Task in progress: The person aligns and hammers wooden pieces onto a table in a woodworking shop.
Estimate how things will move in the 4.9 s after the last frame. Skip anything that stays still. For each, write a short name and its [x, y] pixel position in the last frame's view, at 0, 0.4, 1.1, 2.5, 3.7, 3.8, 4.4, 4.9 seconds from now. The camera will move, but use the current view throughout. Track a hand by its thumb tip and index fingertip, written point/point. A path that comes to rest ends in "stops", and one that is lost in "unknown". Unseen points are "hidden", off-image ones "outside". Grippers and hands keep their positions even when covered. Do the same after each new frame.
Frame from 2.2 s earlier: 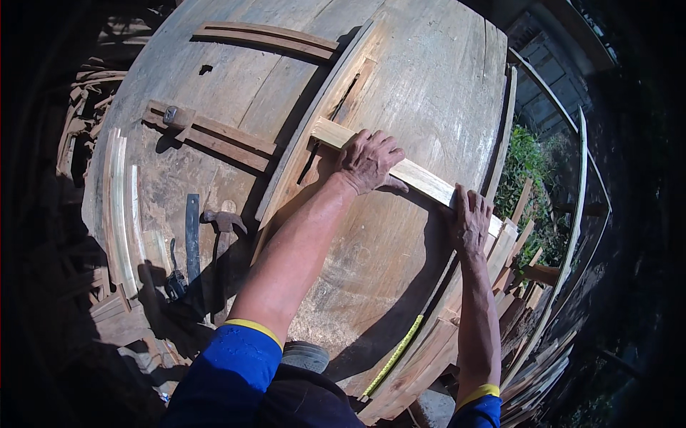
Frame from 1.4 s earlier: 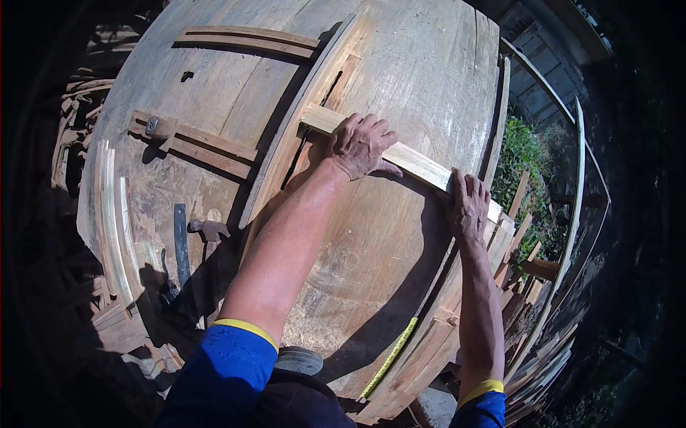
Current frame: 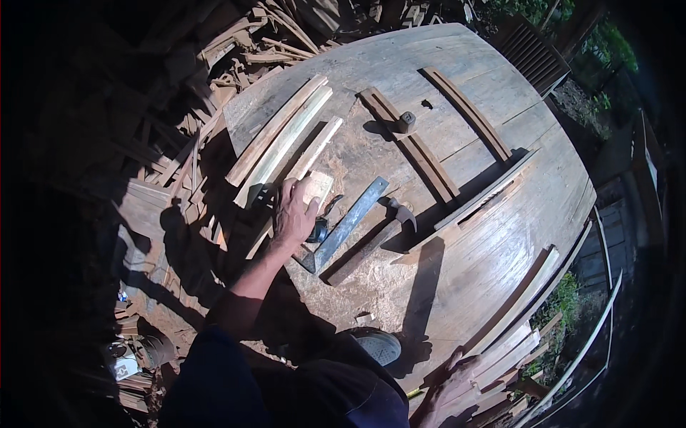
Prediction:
pale yellow wooden slat: [514, 305] [380, 214] [349, 210] stops
orange-brown rough wooden slat: [301, 167] [298, 178] [336, 189] [475, 284] [492, 270] [491, 271] [500, 268] [503, 262]
left hand: [319, 205]/[311, 184] [285, 212]/[273, 200] [301, 237]/[343, 255] [471, 292]/[478, 267] [487, 277]/[493, 252] [487, 278]/[495, 253] [494, 273]/[501, 249] [497, 269]/[504, 245]
right hand: [460, 347]/[476, 348] [363, 277]/[387, 264] [339, 295]/[360, 255] [488, 326]/[509, 314] [504, 311]/[521, 302] [504, 312]/[521, 303] [511, 308]/[527, 299] [516, 304]/[531, 295]

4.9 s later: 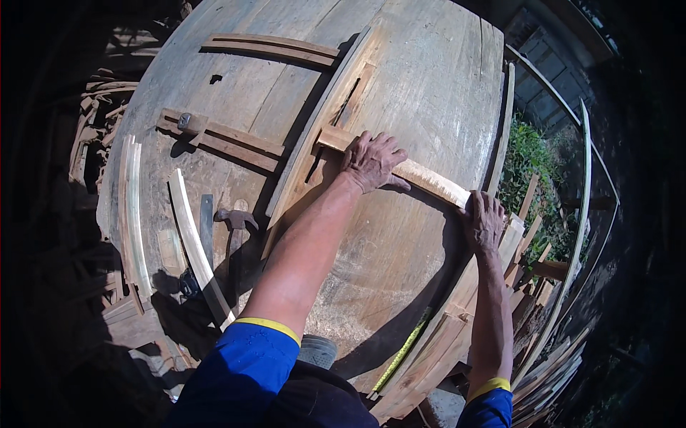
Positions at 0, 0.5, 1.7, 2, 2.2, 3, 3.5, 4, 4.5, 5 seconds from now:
orange-brown rough wooden slat: [415, 173] [416, 166] [408, 223] [394, 221] [398, 213] [407, 183] [411, 175] [416, 163] [425, 152] [452, 183]
left hand: [407, 190]/[400, 157] [409, 182]/[403, 149] [398, 237]/[394, 209] [382, 239]/[376, 207] [387, 229]/[378, 198] [399, 201]/[392, 170] [403, 190]/[396, 159] [407, 178]/[401, 148] [412, 159]/[408, 130] [455, 224]/[443, 188]
right hand: [462, 212]/[476, 192] [462, 205]/[477, 184] [452, 258]/[467, 235] [439, 256]/[456, 234] [441, 249]/[459, 228] [454, 222]/[470, 202] [458, 213]/[473, 192] [461, 202]/[477, 182] [462, 192]/[479, 174] [424, 257]/[451, 247]

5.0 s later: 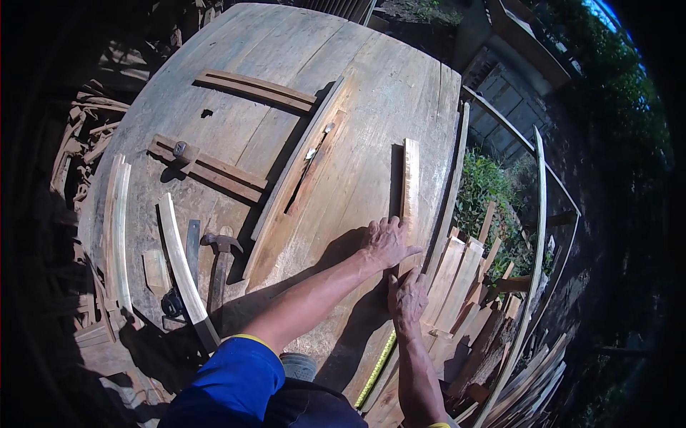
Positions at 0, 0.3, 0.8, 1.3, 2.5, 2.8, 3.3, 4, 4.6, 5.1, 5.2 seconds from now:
orange-brown rough wooden slat: [411, 212] [387, 284] [369, 241] [376, 219] [380, 203] [380, 197] [390, 184] [365, 246] [370, 226] [371, 217] [372, 216]
left hand: [414, 247]/[402, 217] [369, 293]/[385, 273] [361, 256]/[352, 225] [367, 232]/[356, 203] [371, 216]/[360, 184] [373, 210]/[361, 178] [376, 188]/[374, 162] [353, 257]/[344, 227] [360, 237]/[352, 206] [362, 229]/[354, 199] [363, 228]/[355, 198]
right hand: [389, 279]/[413, 268] [397, 310]/[420, 286] [403, 270]/[417, 247] [408, 247]/[422, 224] [411, 230]/[424, 209] [412, 225]/[425, 204] [413, 218]/[429, 199] [394, 273]/[410, 248] [400, 254]/[416, 230] [403, 245]/[418, 222] [404, 244]/[419, 221]

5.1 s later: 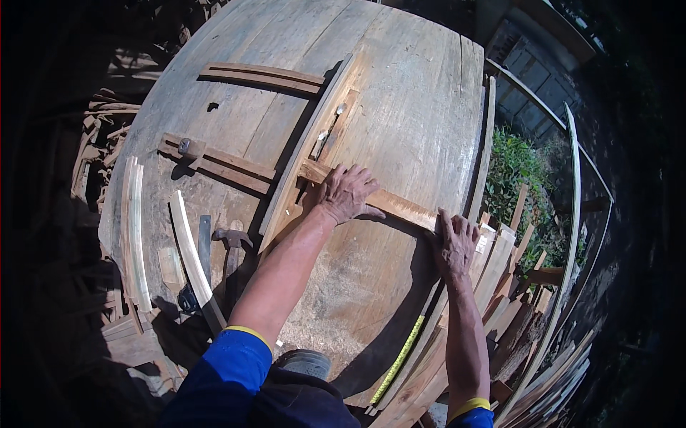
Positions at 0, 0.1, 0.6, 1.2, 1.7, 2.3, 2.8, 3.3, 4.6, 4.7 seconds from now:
orange-brown rough wooden slat: [393, 204] [394, 204] [397, 199] [399, 191] [401, 185] [410, 171] [414, 221] [214, 262] [143, 231] [150, 230]
left hand: [384, 218]/[375, 186] [385, 217]/[375, 185] [387, 214]/[375, 181] [390, 207]/[378, 174] [391, 199]/[381, 167] [395, 179]/[391, 149] [406, 211]/[407, 201] [244, 319]/[217, 301] [166, 251]/[152, 240] [170, 245]/[156, 240]
right hand: [429, 235]/[445, 210] [430, 234]/[446, 208] [432, 229]/[447, 204] [433, 223]/[449, 198] [435, 215]/[450, 191] [437, 203]/[454, 182] [433, 264]/[453, 250] [398, 341]/[413, 328] [379, 341]/[389, 330] [382, 341]/[390, 329]

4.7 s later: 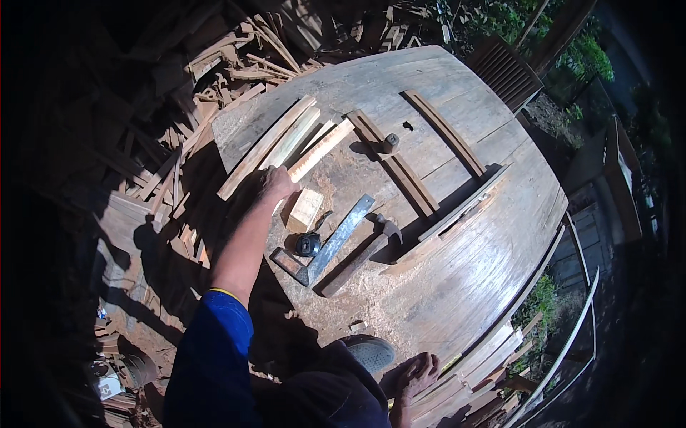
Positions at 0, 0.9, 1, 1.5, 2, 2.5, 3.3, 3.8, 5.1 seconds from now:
pinkish smooth wooden slat: [265, 146] [287, 149] [318, 171] [451, 408] [436, 384] [449, 342] [483, 287] [488, 281] [502, 272]
left hand: [303, 188]/[288, 175] [243, 198]/[240, 202] [252, 223]/[252, 228] [374, 377]/[390, 334] [432, 332]/[436, 329] [432, 302]/[438, 281] [472, 290]/[480, 266] [477, 284]/[482, 261] [488, 268]/[496, 247]
right hand: [422, 363]/[435, 357] [419, 408]/[434, 402] [412, 420]/[428, 416] outside [426, 420]/[446, 411] [450, 378]/[469, 368] [491, 325]/[508, 314] [497, 322]/[512, 309] [505, 309]/[519, 300]

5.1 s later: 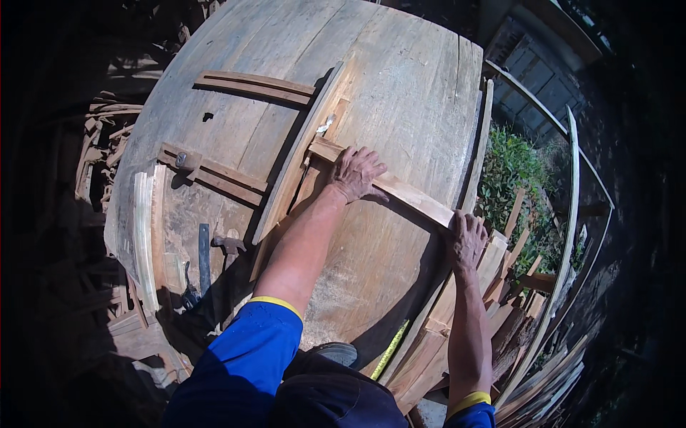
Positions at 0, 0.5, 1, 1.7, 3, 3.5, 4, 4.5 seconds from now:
pinkish smooth wooden slat: [408, 194] [378, 253] [379, 237] [384, 221] [389, 204] [397, 194] [424, 191] [393, 262]
left hand: [386, 199]/[383, 168] [367, 262]/[363, 235] [363, 249]/[355, 219] [371, 231]/[364, 199] [375, 214]/[367, 184] [380, 202]/[373, 171] [422, 185]/[411, 165] [382, 266]/[392, 251]
right hand: [444, 231]/[458, 211] [430, 283]/[444, 260] [427, 271]/[440, 246] [434, 255]/[447, 230] [438, 238]/[452, 213] [441, 228]/[455, 204] [413, 256]/[441, 243] [426, 290]/[446, 265]

